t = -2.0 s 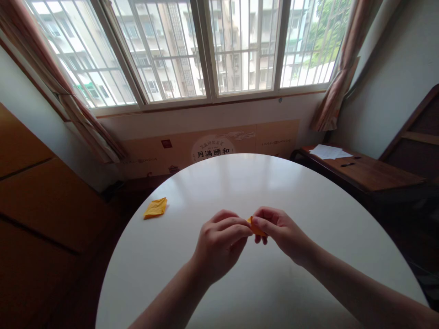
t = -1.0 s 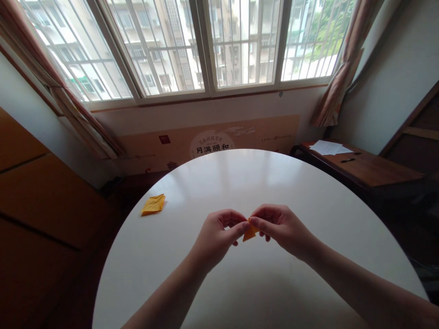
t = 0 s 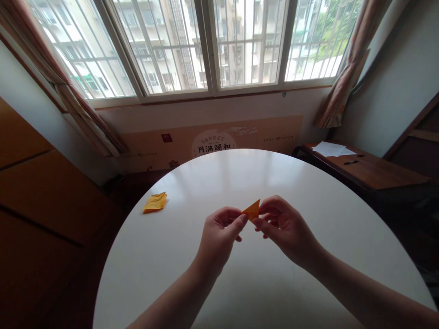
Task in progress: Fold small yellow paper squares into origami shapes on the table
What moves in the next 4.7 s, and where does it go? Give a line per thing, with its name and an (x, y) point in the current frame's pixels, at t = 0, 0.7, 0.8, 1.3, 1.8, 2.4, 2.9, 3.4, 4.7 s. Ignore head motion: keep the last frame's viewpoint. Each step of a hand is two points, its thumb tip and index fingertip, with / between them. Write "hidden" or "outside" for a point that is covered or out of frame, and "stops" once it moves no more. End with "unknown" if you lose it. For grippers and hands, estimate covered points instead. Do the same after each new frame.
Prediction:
small folded yellow origami paper: (252, 212) (248, 221) (247, 220) (254, 245) (255, 246) (255, 243) stops
left hand: (250, 215)/(247, 218) (245, 222)/(240, 220) (239, 224)/(242, 220) (242, 241)/(253, 245) (242, 257)/(260, 259) (243, 259)/(260, 248) (242, 257)/(263, 248) (242, 256)/(260, 251) (249, 261)/(265, 251)
right hand: (254, 222)/(259, 215) (252, 229)/(251, 218) (251, 232)/(249, 223) (264, 250)/(261, 253) (264, 249)/(260, 253) (261, 242)/(262, 245) stops

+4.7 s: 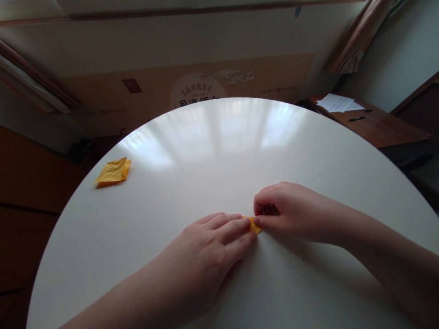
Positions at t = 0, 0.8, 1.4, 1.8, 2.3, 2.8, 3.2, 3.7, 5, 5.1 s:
small folded yellow origami paper: (254, 225) (254, 224) (254, 222) (257, 224) (254, 235) (245, 233) (241, 210) (232, 185) (237, 215) (236, 215)
left hand: (243, 256)/(266, 240) (243, 261)/(263, 240) (242, 267)/(263, 241) (241, 267)/(262, 247) (235, 259)/(242, 251) (235, 238)/(227, 237) (231, 218)/(234, 217) (234, 191)/(233, 196) (245, 203)/(240, 209) (242, 199)/(235, 203)
right hand: (261, 220)/(265, 227) (260, 217)/(265, 221) (262, 224)/(264, 221) (276, 211)/(279, 211) (269, 210)/(265, 213) (257, 246)/(260, 235) (249, 219)/(254, 221) (262, 183)/(257, 192) (249, 230)/(246, 240) (250, 229)/(251, 240)

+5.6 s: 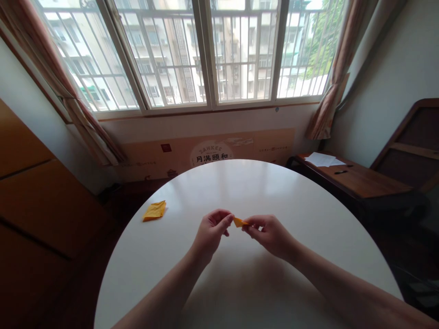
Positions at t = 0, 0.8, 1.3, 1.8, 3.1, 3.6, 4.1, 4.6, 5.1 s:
small folded yellow origami paper: (239, 222) (238, 225) (238, 227) (240, 229) (243, 229) (243, 231) (238, 230) stops
left hand: (236, 216)/(233, 219) (239, 220)/(235, 230) (239, 223)/(238, 231) (241, 227)/(240, 236) (241, 225)/(241, 234) (241, 229)/(239, 232) (236, 232)/(242, 220) (235, 229)/(240, 225) (234, 224)/(240, 225)

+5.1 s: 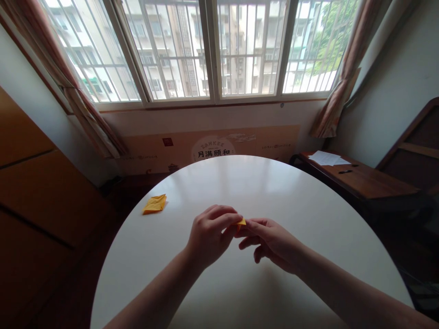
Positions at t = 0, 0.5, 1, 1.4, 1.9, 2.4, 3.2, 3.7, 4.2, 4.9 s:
small folded yellow origami paper: (241, 224) (239, 226) (240, 228) (241, 231) (247, 218) (245, 219) (246, 224) (248, 227) stops
left hand: (237, 221)/(243, 222) (240, 226)/(245, 221) (240, 225)/(242, 222) (240, 225)/(243, 220) (236, 216)/(241, 213) (246, 219)/(244, 222) (247, 221)/(246, 224) (249, 225)/(247, 227) (247, 226)/(246, 229) (246, 227)/(248, 231)
right hand: (244, 219)/(236, 231) (243, 220)/(234, 230) (243, 224)/(234, 229) (243, 224)/(236, 232) (251, 212)/(246, 220) (247, 224)/(243, 222) (247, 228)/(244, 227) (248, 228)/(248, 227) (250, 226)/(249, 226) (255, 228)/(254, 230)

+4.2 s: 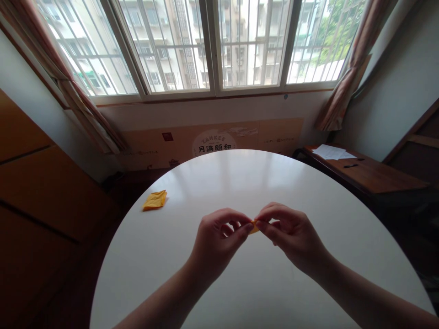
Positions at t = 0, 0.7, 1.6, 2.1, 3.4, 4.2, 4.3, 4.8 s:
small folded yellow origami paper: (254, 227) (257, 227) (255, 222) (257, 229) (255, 230) (257, 238) stops
left hand: (253, 224)/(252, 227) (253, 226)/(255, 231) (256, 223)/(253, 223) (251, 230)/(254, 235) (254, 225)/(248, 229) (262, 232)/(251, 236) (261, 233)/(251, 236) (256, 233)/(248, 236)
right hand: (257, 224)/(256, 225) (263, 227)/(263, 229) (257, 221)/(257, 224) (261, 232)/(262, 232) (255, 228)/(256, 228) (254, 234)/(250, 231) (254, 236)/(251, 234) (259, 236)/(256, 235)

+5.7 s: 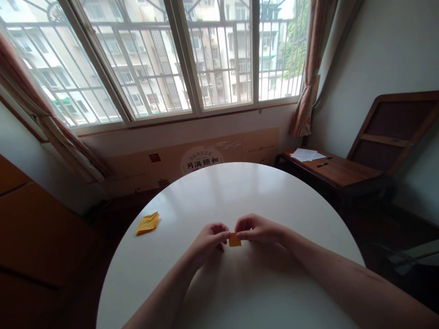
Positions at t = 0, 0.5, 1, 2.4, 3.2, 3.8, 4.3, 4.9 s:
small folded yellow origami paper: (235, 239) (232, 234) (232, 240) (236, 228) (229, 226) (229, 229) (228, 226) (230, 221)
left hand: (234, 233)/(230, 238) (232, 230)/(229, 235) (234, 235)/(229, 238) (228, 225)/(226, 231) (229, 223)/(230, 233) (231, 226)/(229, 234) (229, 227)/(227, 232) (219, 218)/(219, 225)
right hand: (237, 240)/(236, 238) (235, 232)/(236, 234) (232, 235)/(231, 237) (237, 220)/(239, 224) (229, 229)/(233, 234) (229, 231)/(232, 235) (232, 227)/(232, 232) (234, 220)/(235, 225)

